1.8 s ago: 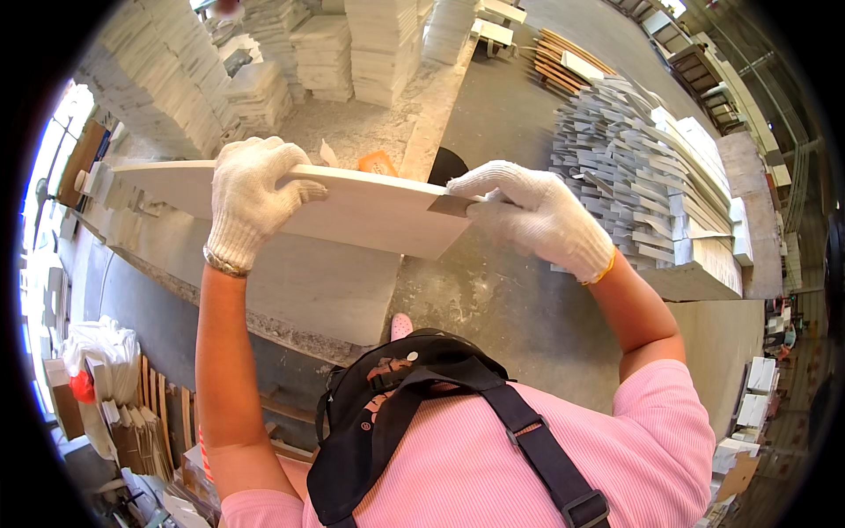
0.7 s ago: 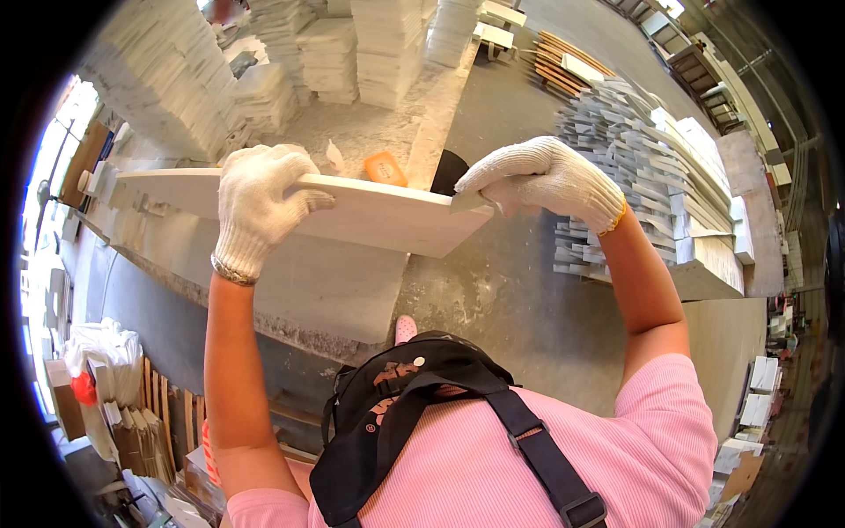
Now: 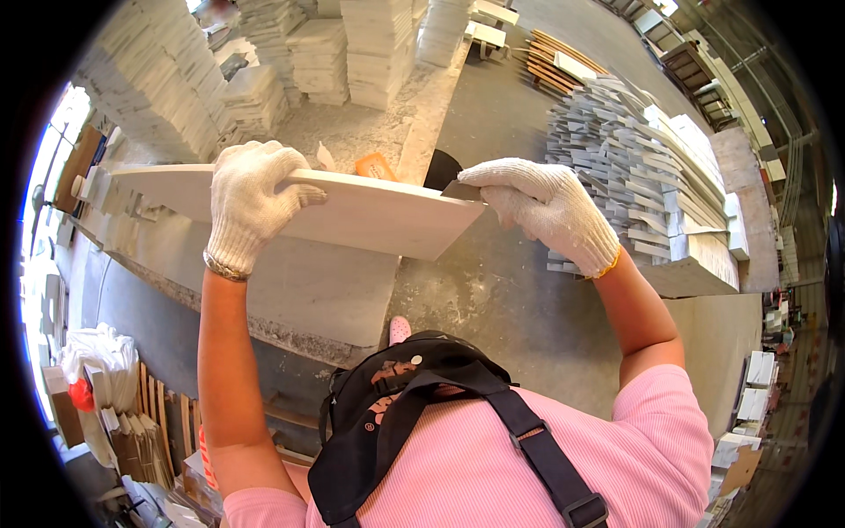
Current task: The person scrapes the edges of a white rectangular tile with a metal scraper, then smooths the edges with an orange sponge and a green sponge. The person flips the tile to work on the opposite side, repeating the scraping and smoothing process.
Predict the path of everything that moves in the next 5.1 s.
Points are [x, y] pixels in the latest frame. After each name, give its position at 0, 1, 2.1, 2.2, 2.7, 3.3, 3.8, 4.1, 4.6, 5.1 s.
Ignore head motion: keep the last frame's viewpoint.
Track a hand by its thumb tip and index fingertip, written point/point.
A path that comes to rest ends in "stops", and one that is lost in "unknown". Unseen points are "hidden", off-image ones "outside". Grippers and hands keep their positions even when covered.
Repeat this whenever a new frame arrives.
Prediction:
flat metal scraper blade: [469, 193] [500, 194] [483, 198] [485, 197] [481, 196] [497, 191] [488, 196] [474, 197] [485, 198] [481, 198]
right hand: [490, 198]/[469, 181] [522, 220]/[504, 183] [507, 219]/[490, 189] [508, 219]/[490, 190] [505, 220]/[486, 188] [516, 217]/[501, 184] [510, 221]/[493, 189] [495, 219]/[478, 190] [510, 225]/[492, 192] [503, 224]/[485, 192]

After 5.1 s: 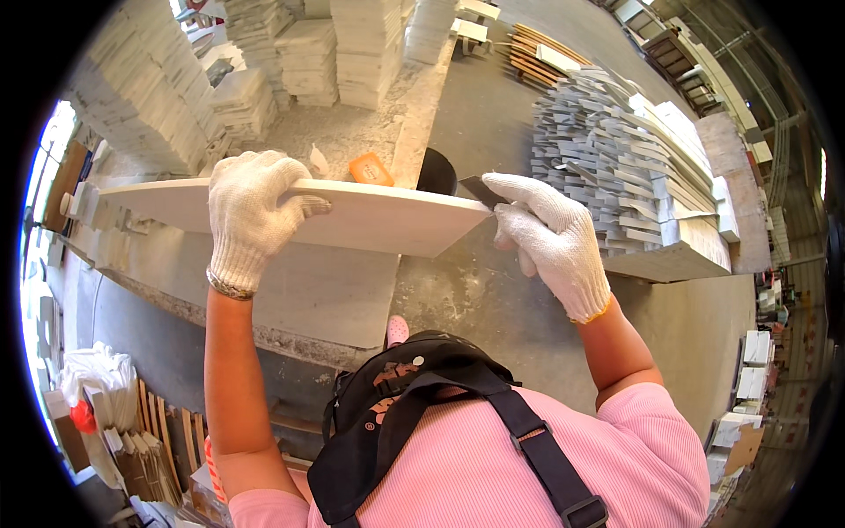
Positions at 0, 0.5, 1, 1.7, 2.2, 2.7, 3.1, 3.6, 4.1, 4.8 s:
white rectangular tile: [308, 215] [308, 215] [306, 217] [305, 216] [307, 213] [307, 213] [307, 213] [308, 216] [290, 213] [297, 214]
flat metal scraper blade: [486, 194] [476, 192] [491, 197] [497, 190] [488, 195] [490, 194] [479, 193] [540, 164] hidden hidden
right hand: [509, 218]/[489, 187] [500, 213]/[482, 183] [513, 216]/[494, 188] [517, 213]/[499, 182] [512, 217]/[494, 188] [513, 215]/[495, 186] [501, 215]/[485, 186] [554, 187]/[548, 151] [444, 260]/[440, 248] [443, 287]/[446, 289]

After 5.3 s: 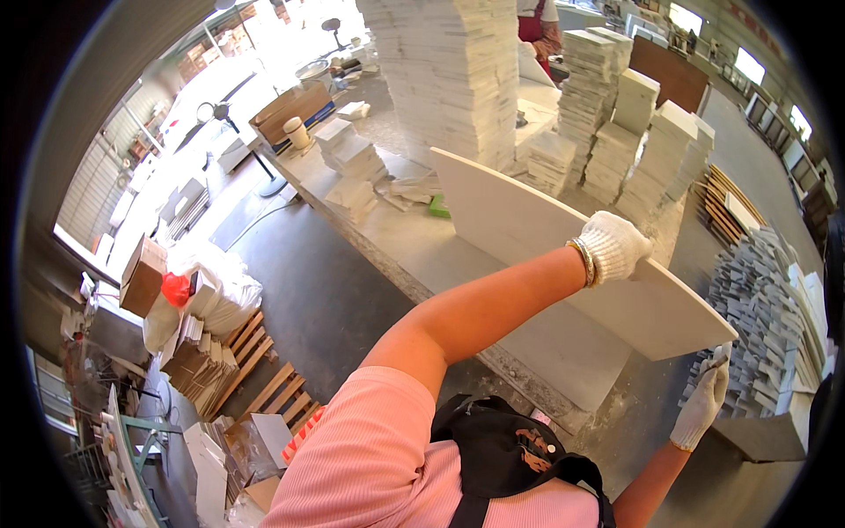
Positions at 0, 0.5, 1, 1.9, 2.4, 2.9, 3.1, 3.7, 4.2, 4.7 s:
white rectangular tile: [570, 268] [563, 285] [535, 321] [524, 348] [523, 347] [520, 346] [525, 349] [527, 339] [545, 332] [539, 330]
flat metal scraper blade: hidden hidden hidden [629, 442] [628, 446] [621, 447] [623, 450] [636, 426] [602, 358] [554, 344]
left hand: [625, 263]/[627, 254] [580, 281]/[584, 271] [532, 352]/[535, 346] [510, 400]/[523, 394] [483, 382]/[494, 368] [410, 355]/[418, 355] [435, 355]/[440, 357] [430, 347]/[437, 348] [392, 339]/[414, 342] [410, 324]/[430, 340]
right hand: [715, 369]/[716, 352] [724, 407]/[719, 398] [698, 436]/[690, 435] [637, 438]/[628, 441] [636, 438]/[626, 441] [629, 439]/[622, 442] [632, 437]/[622, 442] [641, 419]/[629, 424] [604, 361]/[607, 371] [554, 346]/[558, 355]

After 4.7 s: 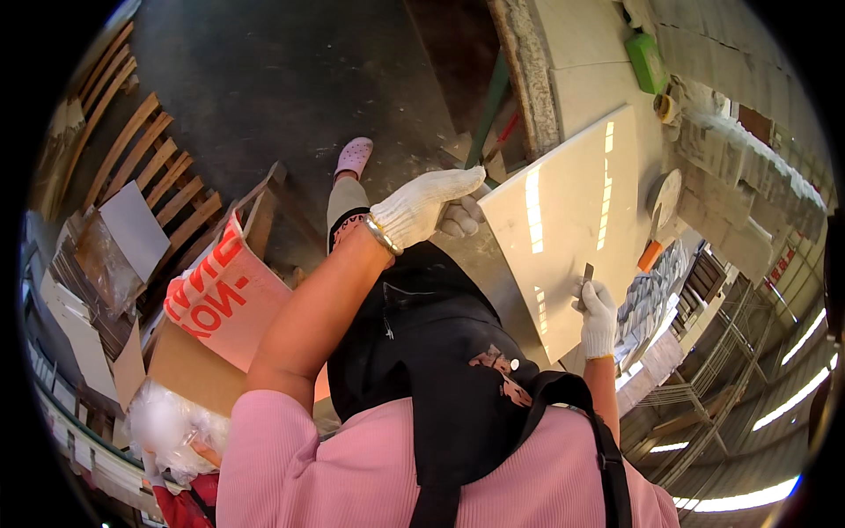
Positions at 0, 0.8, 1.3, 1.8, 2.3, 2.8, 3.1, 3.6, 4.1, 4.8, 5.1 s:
flat metal scraper blade: [588, 277] [589, 272] [518, 250] [547, 298] [640, 293] [644, 249] [656, 257] stops
narrow metal scraper blade with angled tip: [656, 222] [656, 222] [656, 222] [656, 222] [656, 222] [656, 222] [656, 222] [661, 224] [666, 223] [673, 245] [661, 252]
left hand: [477, 167]/[484, 199] [387, 185]/[394, 191] [526, 292]/[515, 256] [557, 262]/[534, 259] [579, 157]/[592, 133] [581, 142]/[603, 120] [585, 144]/[607, 123] [588, 148]/[610, 127] [585, 147]/[606, 124] [658, 238]/[641, 227] [630, 146]/[614, 139]
right hand: [590, 284]/[581, 286] [591, 276]/[582, 279] [522, 289]/[524, 243] [543, 322]/[563, 285] [634, 305]/[631, 300] [641, 259]/[642, 254] [656, 262]/[653, 259] [644, 223]/[646, 210] [655, 227]/[650, 212] [652, 257]/[654, 231] [642, 262]/[640, 242]

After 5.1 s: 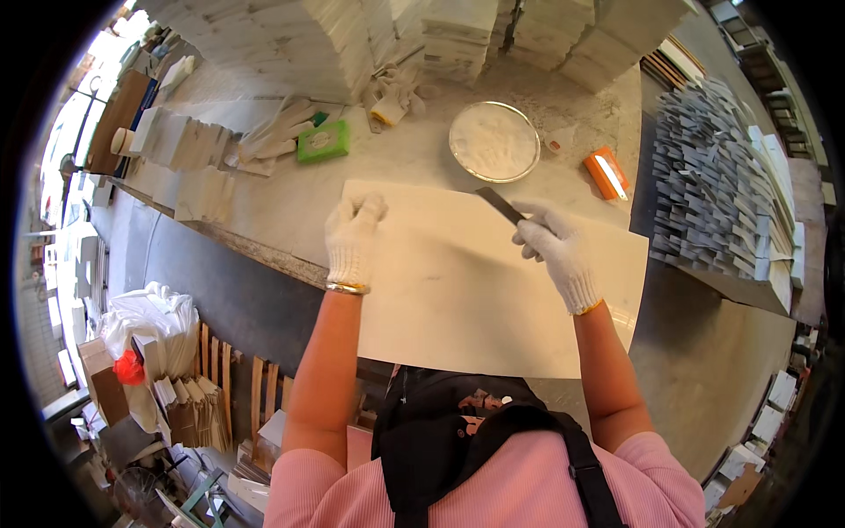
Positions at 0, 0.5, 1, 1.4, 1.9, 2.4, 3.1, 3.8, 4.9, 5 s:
narrow metal scraper blade with angled tip: [503, 207] [520, 163] [517, 165] [526, 248] [492, 288] [480, 283] [529, 224] [512, 168] [523, 271] [522, 271]
left hand: [378, 197]/[380, 201] [387, 220]/[377, 192] [387, 217]/[377, 190] [399, 229]/[390, 198] [405, 330]/[415, 297] [355, 300]/[343, 263] [386, 224]/[376, 190] unknown
right hand: [527, 227]/[518, 209] [537, 168]/[530, 162] [540, 176]/[531, 168] [552, 259]/[543, 247] [513, 295]/[509, 284] [497, 293]/[493, 279] [548, 239]/[544, 227] [530, 175]/[525, 171] [539, 283]/[535, 273] [537, 283]/[534, 273]

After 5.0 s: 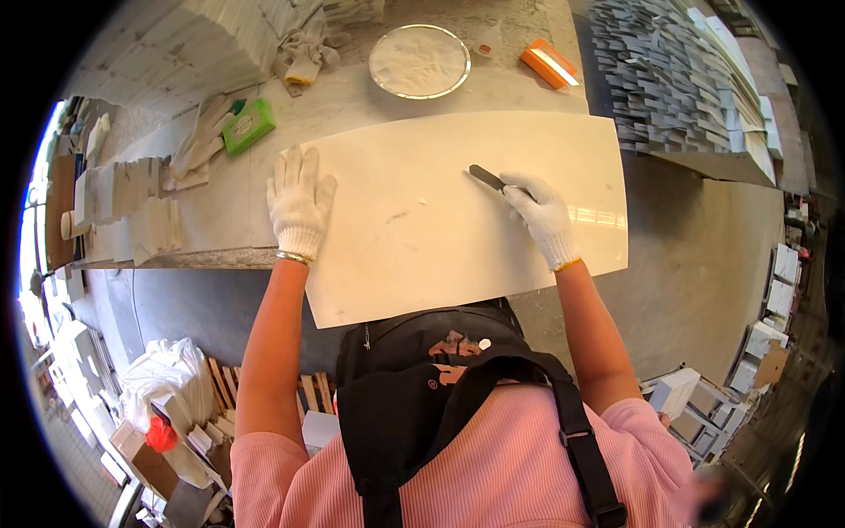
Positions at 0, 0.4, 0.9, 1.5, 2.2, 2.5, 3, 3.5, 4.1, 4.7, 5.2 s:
narrow metal scraper blade with angled tip: [490, 181] [499, 162] [462, 84] [439, 83] [554, 167] [550, 206] [483, 226] [413, 254] [440, 190] [451, 88] [437, 83]
right hand: [510, 190]/[504, 182] [522, 181]/[518, 165] [484, 91]/[477, 87] [459, 85]/[453, 83] [574, 183]/[565, 172] [569, 221]/[561, 210] [507, 238]/[498, 226] [437, 256]/[427, 245] [467, 202]/[459, 186] [471, 90]/[465, 91] [459, 89]/[452, 87]

